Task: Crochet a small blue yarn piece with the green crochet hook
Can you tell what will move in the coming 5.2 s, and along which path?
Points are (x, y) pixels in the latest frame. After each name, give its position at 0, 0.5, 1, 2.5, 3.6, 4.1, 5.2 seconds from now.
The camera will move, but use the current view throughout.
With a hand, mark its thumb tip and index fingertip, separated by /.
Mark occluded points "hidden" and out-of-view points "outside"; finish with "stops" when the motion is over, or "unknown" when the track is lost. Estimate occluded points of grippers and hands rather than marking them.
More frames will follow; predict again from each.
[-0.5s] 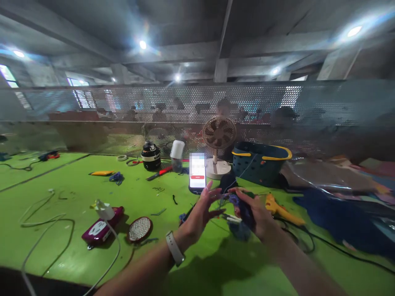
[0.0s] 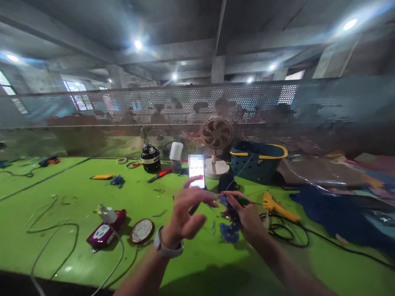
small blue crochet piece: (230, 220) (225, 221) (212, 219) (217, 225) (215, 220) (209, 217) (205, 218)
green crochet hook: (239, 200) (236, 205) (232, 207) (226, 212) (236, 207) stops
left hand: (194, 203)/(214, 190) (221, 203)/(214, 185) (216, 206)/(210, 187) (218, 215)/(216, 192) (215, 210)/(214, 193) (212, 208)/(213, 189) (208, 213)/(213, 188)
right hand: (226, 194)/(223, 194) (223, 200)/(219, 199) (222, 203)/(218, 202) (225, 215)/(217, 207) (230, 205)/(224, 203) (230, 206)/(224, 206) (225, 207)/(219, 207)

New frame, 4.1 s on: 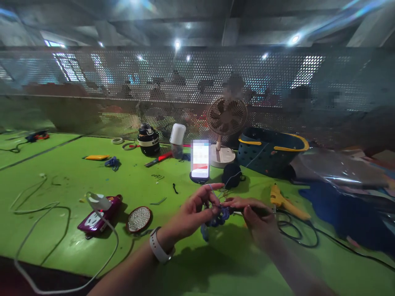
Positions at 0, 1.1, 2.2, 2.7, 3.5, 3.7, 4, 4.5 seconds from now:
green crochet hook: (251, 210) (250, 211) (248, 200) (242, 207) (242, 208) (226, 204) (224, 205) (239, 209)
left hand: (220, 209)/(222, 185) (214, 211)/(221, 183) (219, 215)/(221, 184) (221, 212)/(220, 183) (223, 206)/(215, 182) (223, 206)/(213, 182) (223, 208)/(218, 186) (217, 202)/(212, 178)
right hand: (243, 208)/(235, 207) (236, 207)/(228, 207) (238, 201)/(233, 203) (231, 205)/(226, 204) (230, 204)/(226, 203) (228, 214)/(221, 208) (230, 216)/(225, 208) (240, 214)/(231, 207)

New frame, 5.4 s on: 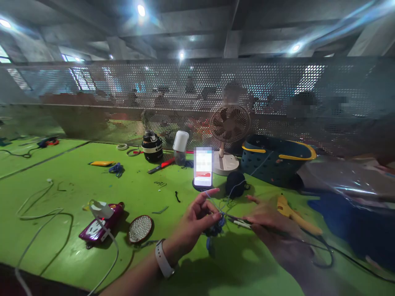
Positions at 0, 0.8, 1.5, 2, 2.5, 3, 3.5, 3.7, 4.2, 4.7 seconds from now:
left hand: (222, 215)/(218, 191) (224, 220)/(218, 190) (223, 222)/(217, 189) (224, 219)/(217, 189) (225, 221)/(219, 191) (226, 222)/(219, 191) (225, 221)/(212, 185) stops

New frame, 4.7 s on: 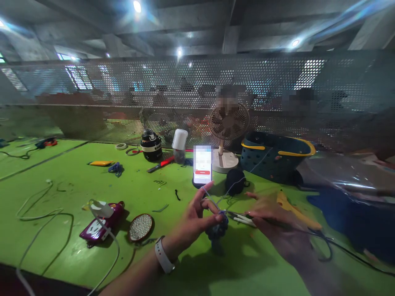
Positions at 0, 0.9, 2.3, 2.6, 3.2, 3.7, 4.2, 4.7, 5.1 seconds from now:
small blue crochet piece: (217, 229) (217, 230) (219, 231) (219, 230) (219, 233) (246, 216) (252, 219) (246, 219) (243, 226)
green crochet hook: (254, 219) (254, 218) (255, 214) (252, 212) (229, 216) (261, 198) (266, 205) (263, 208) (256, 214)
left hand: (224, 217)/(211, 181) (224, 218)/(209, 181) (223, 220)/(204, 178) (223, 219)/(203, 178) (226, 218)/(197, 179) (217, 213)/(222, 201) (215, 191)/(215, 176) (172, 202)/(215, 186) (236, 209)/(232, 188)
right hand: (251, 218)/(248, 220) (250, 217)/(245, 220) (248, 209)/(245, 211) (247, 208)/(243, 208) (232, 228)/(226, 216) (260, 194)/(251, 191) (255, 196)/(247, 193) (252, 198)/(242, 196) (246, 209)/(237, 202)

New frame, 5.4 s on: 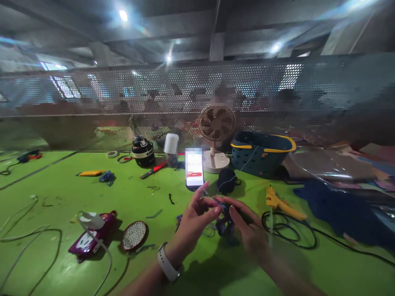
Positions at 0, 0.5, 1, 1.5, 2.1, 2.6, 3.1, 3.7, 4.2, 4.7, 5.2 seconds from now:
small blue crochet piece: (225, 220) (212, 226) (210, 226) (218, 231) (206, 231) (199, 234) (203, 229) (200, 228) (212, 231) (207, 224) (211, 219)
green crochet hook: (239, 212) (237, 217) (240, 212) (224, 205) (239, 214) (236, 219) (209, 213) (229, 221) (235, 209) stops
left hand: (221, 208)/(208, 181) (220, 209)/(201, 177) (220, 211)/(199, 178) (222, 217)/(207, 183) (208, 223)/(206, 185) (205, 226)/(204, 187) (206, 213)/(195, 184) (202, 219)/(201, 187) (213, 223)/(210, 189) (216, 214)/(211, 189) (215, 209)/(209, 187)
right hand: (229, 207)/(221, 201) (227, 214)/(219, 204) (229, 209)/(223, 206) (231, 222)/(222, 212) (235, 212)/(227, 214) (231, 215)/(222, 218) (217, 227)/(204, 223) (224, 226)/(210, 219) (226, 208)/(221, 208) (223, 212)/(216, 209) (226, 210)/(219, 205)

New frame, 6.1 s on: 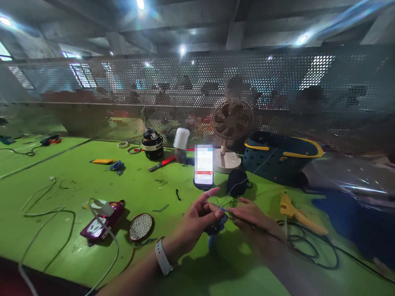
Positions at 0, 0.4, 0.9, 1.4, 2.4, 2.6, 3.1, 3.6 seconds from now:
green crochet hook: (239, 219) (242, 218) (244, 218) (245, 218) (246, 220) (246, 220) (248, 219) (243, 219)
right hand: (234, 221)/(230, 214) (238, 220)/(234, 214) (243, 221)/(238, 217) (246, 222)/(239, 217) (243, 220)/(238, 217) (244, 221)/(239, 218) (247, 222)/(241, 219) (248, 226)/(239, 223)

